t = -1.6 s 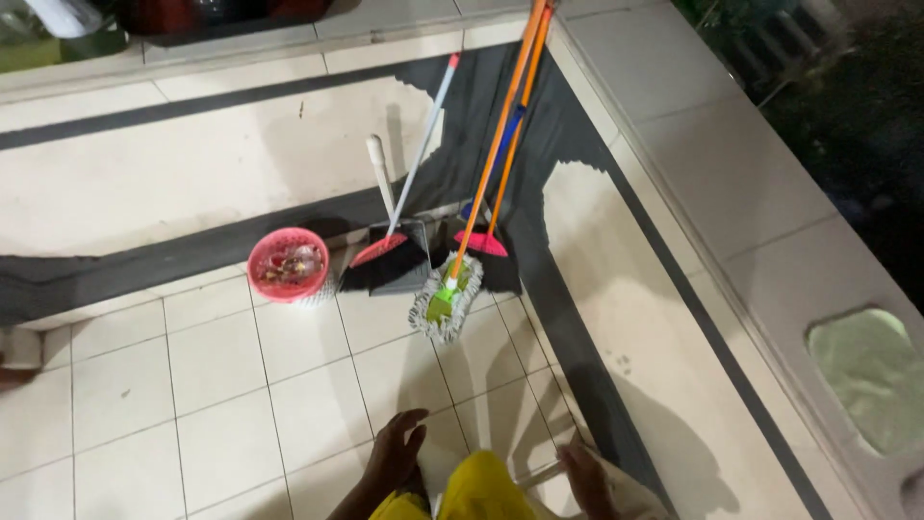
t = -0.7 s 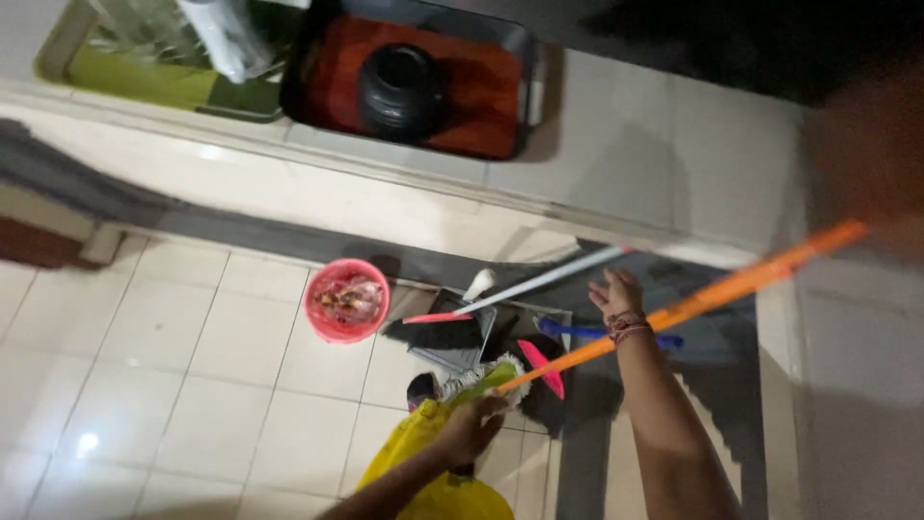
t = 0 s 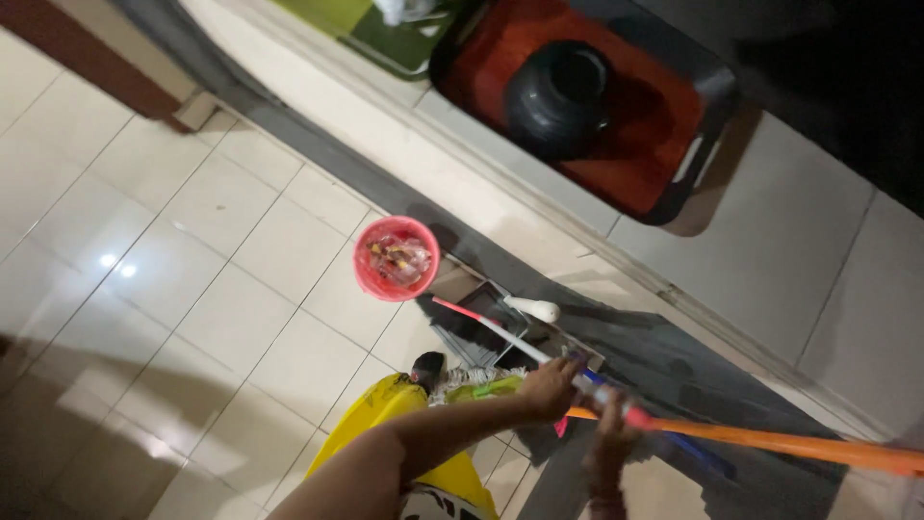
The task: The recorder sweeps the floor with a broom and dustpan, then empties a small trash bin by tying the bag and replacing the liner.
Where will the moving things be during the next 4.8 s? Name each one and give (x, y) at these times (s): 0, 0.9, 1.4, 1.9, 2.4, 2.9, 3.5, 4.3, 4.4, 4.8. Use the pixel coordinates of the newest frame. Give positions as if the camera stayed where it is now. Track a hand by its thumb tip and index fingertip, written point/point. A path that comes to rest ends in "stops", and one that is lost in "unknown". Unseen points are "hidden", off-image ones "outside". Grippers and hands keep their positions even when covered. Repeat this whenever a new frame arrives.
pink broom with grey handle and black bristles: (523, 347) (277, 504) outside outside outside outside outside outside outside outside
left hand: (577, 396)/(585, 364) outside outside outside outside outside outside outside outside outside
right hand: (620, 392)/(609, 389) outside outside outside outside outside outside unknown

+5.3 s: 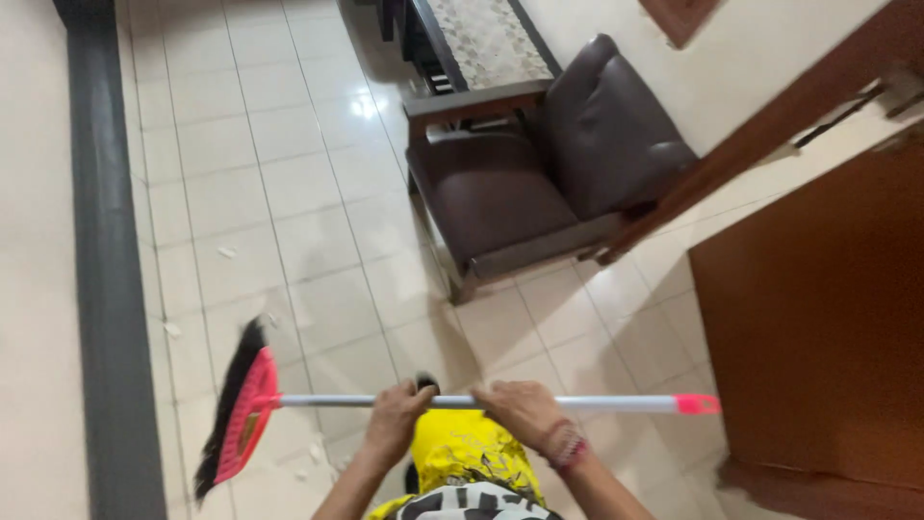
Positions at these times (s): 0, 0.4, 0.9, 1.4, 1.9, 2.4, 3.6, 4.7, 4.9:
pink broom with grey handle and black bristles: (364, 400) (295, 184) (206, 35) outside outside outside outside outside outside
left hand: (422, 408)/(432, 394) (355, 202)/(360, 195) (257, 48)/(262, 38) outside outside outside outside outside outside
right hand: (486, 416)/(477, 395) (410, 201)/(411, 192) (301, 30)/(306, 32) outside outside outside outside outside outside

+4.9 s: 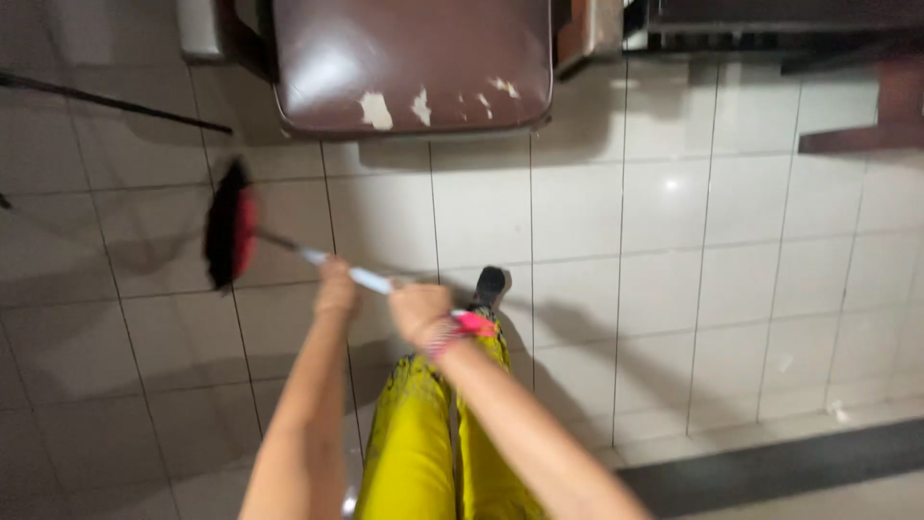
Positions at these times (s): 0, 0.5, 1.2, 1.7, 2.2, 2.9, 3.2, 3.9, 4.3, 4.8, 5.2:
pink broom with grey handle and black bristles: (310, 256) (553, 341) (599, 367) (635, 394) (682, 391) (642, 239) (758, 250) (787, 141) (888, 272) outside outside
left hand: (357, 281)/(349, 268) (592, 407)/(591, 384) (602, 410)/(604, 394) (628, 448)/(646, 429) (658, 426)/(661, 415) (634, 269)/(645, 260) (739, 290)/(753, 285) (761, 191)/(774, 180) (857, 310)/(876, 311) (877, 236)/(885, 237) outside
right hand: (406, 294)/(401, 283) (661, 511)/(660, 467) (664, 496)/(648, 479) outside (706, 518)/(688, 500) (704, 293)/(683, 283) (831, 327)/(805, 318) (846, 211)/(816, 204) outside/(913, 344) outside outside

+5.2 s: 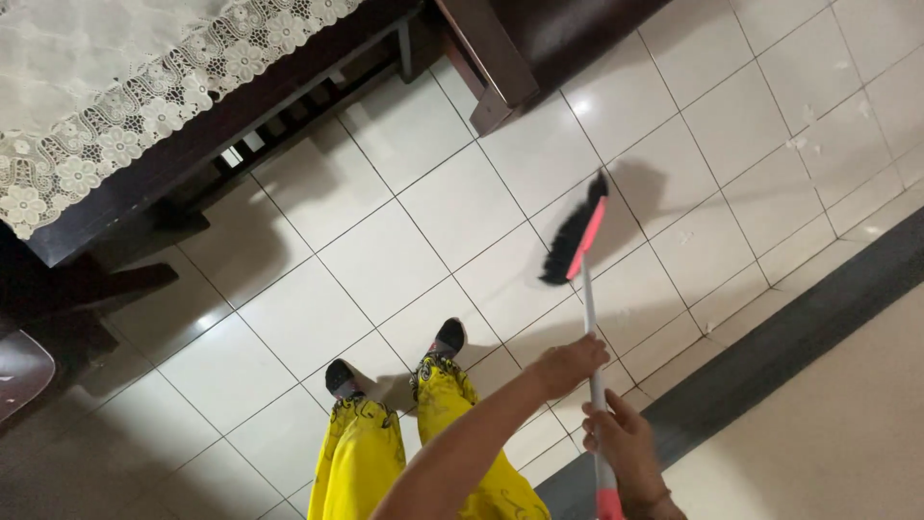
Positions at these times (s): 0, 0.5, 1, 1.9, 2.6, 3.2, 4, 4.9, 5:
pink broom with grey handle and black bristles: (591, 315) (442, 326) (587, 356) outside outside outside outside (683, 426) (694, 427)
left hand: (587, 365)/(600, 356) (459, 379)/(477, 360) (564, 415)/(576, 408) outside outside outside outside (667, 496)/(676, 475) (672, 498)/(689, 475)
right hand: (593, 409)/(601, 395) (504, 426)/(493, 404) (558, 485)/(574, 448) outside outside outside outside outside/(681, 505) outside/(695, 514)

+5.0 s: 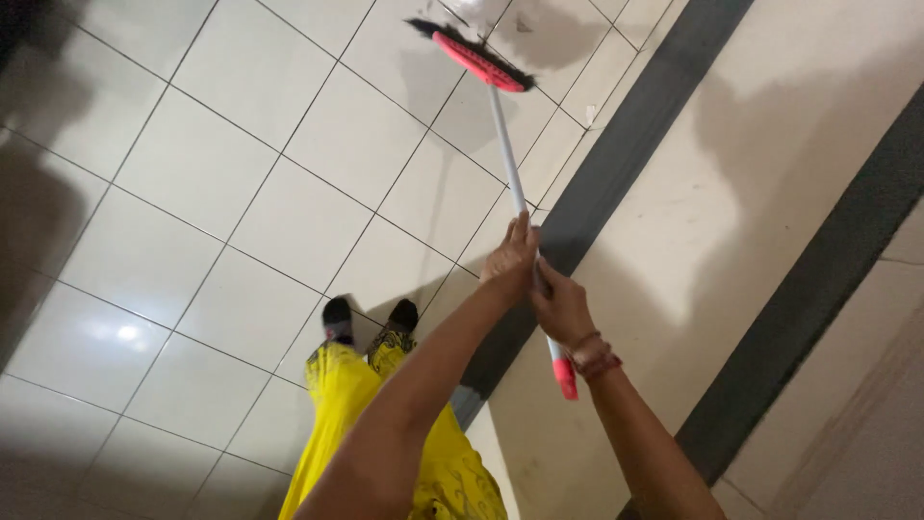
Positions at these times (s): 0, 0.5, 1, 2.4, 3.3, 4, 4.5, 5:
pink broom with grey handle and black bristles: (513, 172) (377, 279) (462, 238) (601, 45) (426, 10) outside outside outside
left hand: (527, 269)/(536, 236) (403, 337)/(417, 310) (492, 323)/(507, 291) (590, 148)/(604, 111) (466, 67)/(477, 48) outside outside outside
right hand: (533, 290)/(538, 266) (413, 369)/(412, 346) (511, 375)/(517, 344) (604, 144)/(598, 142) (509, 18)/(498, 27) outside outside outside

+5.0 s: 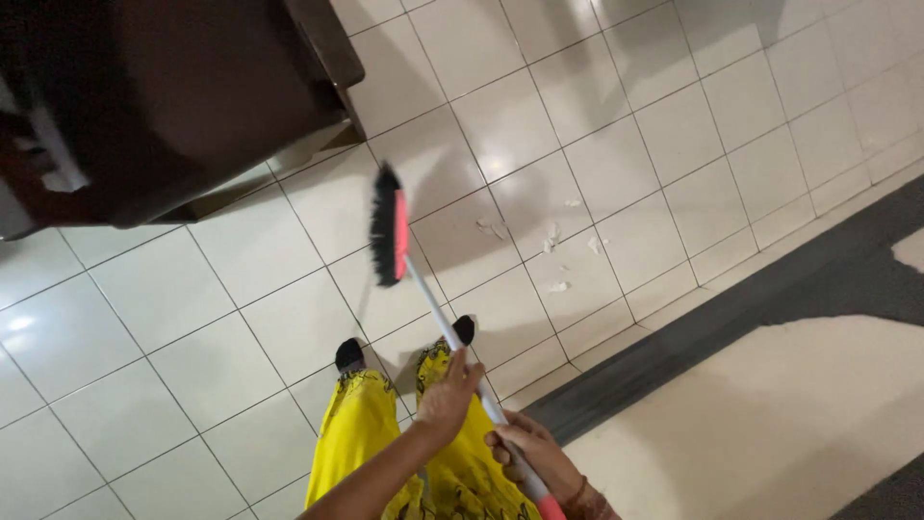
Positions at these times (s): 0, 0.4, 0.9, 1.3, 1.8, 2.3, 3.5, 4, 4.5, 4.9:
pink broom with grey handle and black bristles: (439, 315) (530, 288) (615, 333) (676, 299) (701, 372) (797, 263) (847, 112) (578, 12) outside outside
left hand: (456, 380)/(476, 362) (529, 333)/(544, 316) (642, 403)/(647, 386) (670, 348)/(672, 333) (730, 438)/(720, 418) (766, 318)/(786, 304) (836, 161)/(847, 151) (593, 78)/(595, 51) (633, 48)/(655, 27) outside
right hand: (500, 423)/(491, 410) (550, 351)/(543, 351) (692, 448)/(670, 429) (684, 376)/(677, 363) (748, 472)/(731, 467) (794, 342)/(785, 331) (872, 174)/(853, 180) (658, 44)/(645, 52) (677, 10)/(666, 18) outside

